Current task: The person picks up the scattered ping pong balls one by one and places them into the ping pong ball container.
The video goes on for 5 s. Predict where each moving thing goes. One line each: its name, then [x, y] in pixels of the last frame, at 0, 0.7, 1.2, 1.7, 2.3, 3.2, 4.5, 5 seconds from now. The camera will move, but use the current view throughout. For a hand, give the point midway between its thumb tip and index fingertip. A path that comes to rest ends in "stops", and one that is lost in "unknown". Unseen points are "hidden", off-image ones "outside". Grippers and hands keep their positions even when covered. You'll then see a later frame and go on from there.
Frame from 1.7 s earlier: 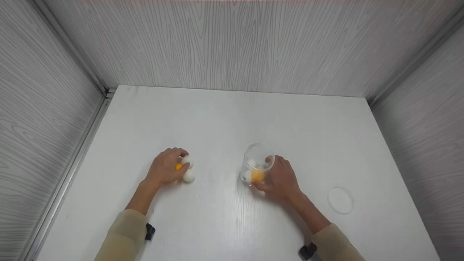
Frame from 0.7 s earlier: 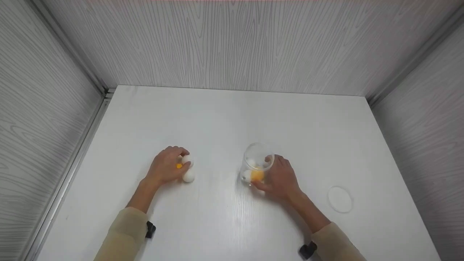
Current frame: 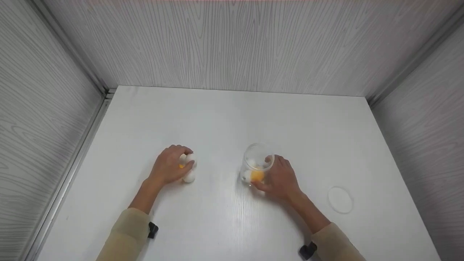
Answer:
white ping pong ball: [191, 159] [197, 159] [202, 160] [212, 160] [220, 158] [239, 152] [259, 152] [260, 152]
left hand: [190, 154] [196, 155] [201, 156] [210, 156] [218, 153] [236, 148] [256, 148] [257, 149]

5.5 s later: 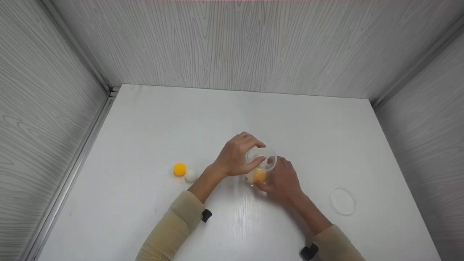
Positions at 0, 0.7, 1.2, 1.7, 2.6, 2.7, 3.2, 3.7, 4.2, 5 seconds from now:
left hand: [261, 149] [259, 150] [256, 152] [251, 153] [229, 154] [227, 154] [217, 154] [202, 158] [192, 161] [183, 166]

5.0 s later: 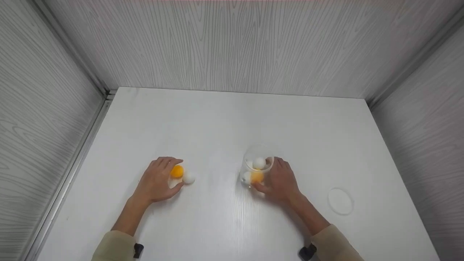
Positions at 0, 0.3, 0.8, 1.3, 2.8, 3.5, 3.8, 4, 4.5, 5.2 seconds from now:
orange ping pong ball: [177, 172] [177, 172] [177, 171] [177, 172] [182, 167] [197, 165] [204, 165] [208, 164] [222, 163] [238, 160]
left hand: [180, 168] [177, 169] [176, 169] [176, 168] [180, 164] [194, 162] [201, 162] [205, 161] [219, 160] [235, 157]

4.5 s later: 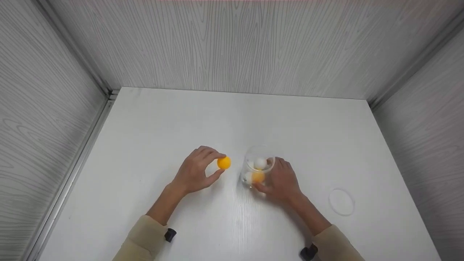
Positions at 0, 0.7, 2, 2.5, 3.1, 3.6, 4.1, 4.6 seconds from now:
orange ping pong ball: [224, 162] [240, 160] [257, 155] [257, 158] [250, 167] stops
left hand: [220, 160] [236, 157] [253, 151] [254, 153] [253, 154] [249, 153] [239, 154] [227, 158]

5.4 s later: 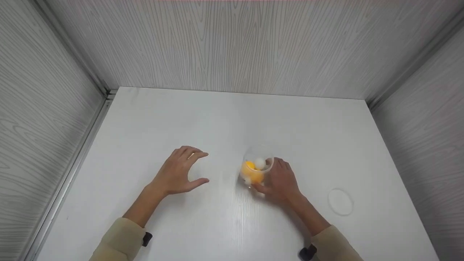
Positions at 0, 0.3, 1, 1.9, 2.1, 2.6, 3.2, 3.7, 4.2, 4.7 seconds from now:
white ping pong ball: [188, 178] [188, 178] [188, 178] [188, 178] [188, 178] [189, 177] [189, 177] [191, 176] [197, 174] [203, 170]
left hand: [205, 163] [199, 165] [192, 169] [190, 174] [190, 174] [189, 174] [188, 173] [191, 172] [197, 171] [203, 166]

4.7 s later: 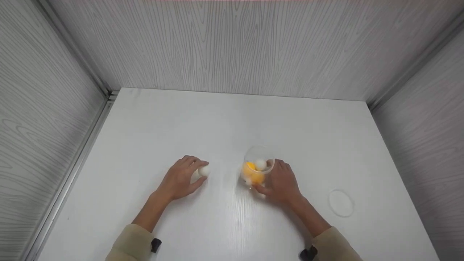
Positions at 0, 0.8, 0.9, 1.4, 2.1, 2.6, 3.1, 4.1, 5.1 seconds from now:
white ping pong ball: [204, 170] [213, 165] [214, 164] [223, 163] [238, 159] [249, 158] [256, 156] [262, 161] [262, 161]
left hand: [204, 167] [213, 162] [214, 162] [222, 160] [237, 156] [249, 155] [256, 153] [263, 153] [261, 155]

